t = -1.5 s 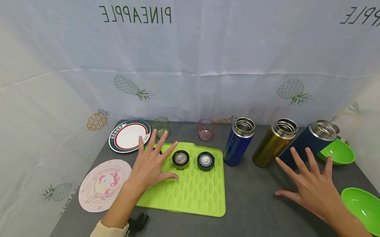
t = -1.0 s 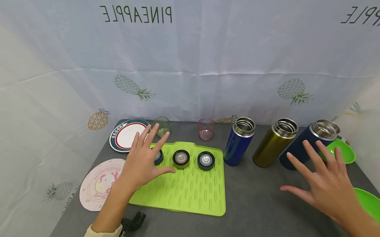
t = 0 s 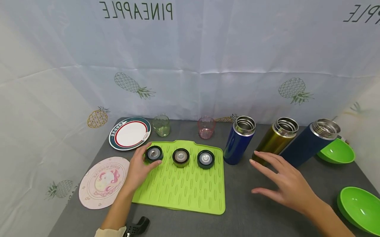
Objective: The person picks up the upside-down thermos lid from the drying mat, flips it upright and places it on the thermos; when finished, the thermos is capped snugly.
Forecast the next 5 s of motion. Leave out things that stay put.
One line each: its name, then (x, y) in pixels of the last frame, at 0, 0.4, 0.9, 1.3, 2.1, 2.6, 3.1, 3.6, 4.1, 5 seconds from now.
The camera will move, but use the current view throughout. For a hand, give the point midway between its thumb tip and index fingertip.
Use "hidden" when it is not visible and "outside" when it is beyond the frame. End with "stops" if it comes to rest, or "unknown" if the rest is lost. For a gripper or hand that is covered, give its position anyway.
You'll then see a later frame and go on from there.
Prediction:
glossy blue thermos lid: (154, 154) (154, 154) (158, 148) (184, 146) (217, 157) (220, 158) (222, 159) (222, 155) stops
left hand: (154, 152) (152, 153) (159, 148) (186, 147) (221, 159) (224, 160) (220, 153) stops
right hand: (253, 179) (246, 178) (240, 174) (232, 168) (224, 161) (227, 163) (229, 164) (231, 166) (231, 158) (232, 160)

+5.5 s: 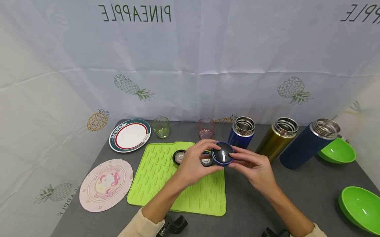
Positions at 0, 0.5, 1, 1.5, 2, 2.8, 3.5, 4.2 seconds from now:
glossy blue thermos lid: (223, 154) (215, 154) (209, 153) (208, 152) (211, 137) (225, 125) (222, 128) (222, 129)
glossy blue thermos: (239, 140) (239, 140) (239, 140) (238, 141) (237, 140) (234, 142) stops
left hand: (223, 160) (215, 160) (210, 159) (208, 157) (210, 143) (225, 131) (229, 130) (230, 138)
right hand: (232, 163) (240, 159) (246, 146) (243, 143) (241, 142) (235, 141) stops

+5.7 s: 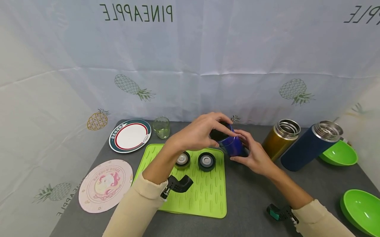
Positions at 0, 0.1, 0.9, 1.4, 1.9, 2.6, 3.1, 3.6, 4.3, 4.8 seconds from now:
glossy blue thermos lid: (222, 133) (223, 132) (225, 133) (222, 132) (222, 134) (224, 132) (222, 134) (224, 132) (240, 121) (245, 122)
left hand: (230, 141) (233, 138) (235, 136) (233, 136) (231, 140) (234, 137) (229, 144) (230, 142) (210, 133) (190, 147)
right hand: (235, 145) (235, 145) (234, 145) (234, 145) (235, 145) (236, 144) (235, 145) (236, 145) (241, 140) (243, 140)

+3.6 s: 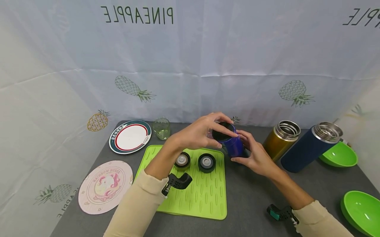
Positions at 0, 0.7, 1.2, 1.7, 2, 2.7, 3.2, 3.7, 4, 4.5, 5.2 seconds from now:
glossy blue thermos lid: (224, 133) (240, 122) (245, 123) stops
glossy blue thermos: (234, 147) (235, 143) (240, 143) stops
gold thermos lid: (182, 161) (182, 161) (182, 161) (182, 161) (183, 161) (184, 153) (206, 146) (225, 152) (225, 154) (227, 156) (228, 153)
left hand: (230, 143) (211, 134) (190, 148) (185, 159) (183, 162) (185, 154) (204, 146) (223, 152) stops
right hand: (236, 146) (241, 141) (243, 141) (244, 142) (244, 142) (251, 149) (257, 151) (235, 156) (232, 158) (235, 161) (239, 155)

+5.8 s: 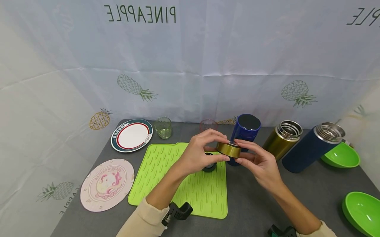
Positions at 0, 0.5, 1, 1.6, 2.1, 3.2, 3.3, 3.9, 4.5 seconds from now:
gold thermos lid: (229, 149) (229, 149) (229, 151) (222, 152) (217, 153) (216, 154) (216, 154) (216, 152) (224, 145)
gold thermos: (280, 143) (280, 143) (280, 143) (280, 143) (280, 143) (277, 145) (277, 145) (274, 146) (270, 155)
left hand: (229, 153) (229, 156) (228, 161) (222, 160) (219, 162) (218, 164) (218, 164) (218, 161) (225, 153)
right hand: (239, 153) (239, 155) (238, 159) (252, 158) (299, 144) (285, 148) (284, 149) (282, 150) (279, 160)

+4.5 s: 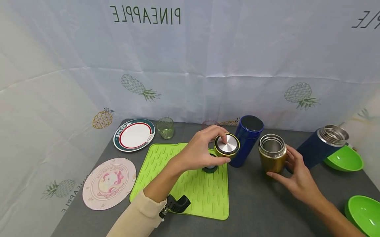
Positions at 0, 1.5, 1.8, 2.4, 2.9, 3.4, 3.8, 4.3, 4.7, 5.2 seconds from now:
gold thermos lid: (227, 145) (255, 156) (254, 157) (254, 159) (252, 164) (251, 165) (250, 165) (248, 166) (249, 165) (248, 160)
gold thermos: (273, 156) (267, 168) (266, 169) (267, 170) (269, 172) (267, 172) (268, 173) (267, 173) (268, 173) (266, 169)
left hand: (228, 154) (254, 166) (256, 166) (257, 169) (258, 170) (257, 171) (261, 174) (256, 174) (257, 171) (258, 167)
right hand: (281, 162) (269, 170) (269, 170) stops

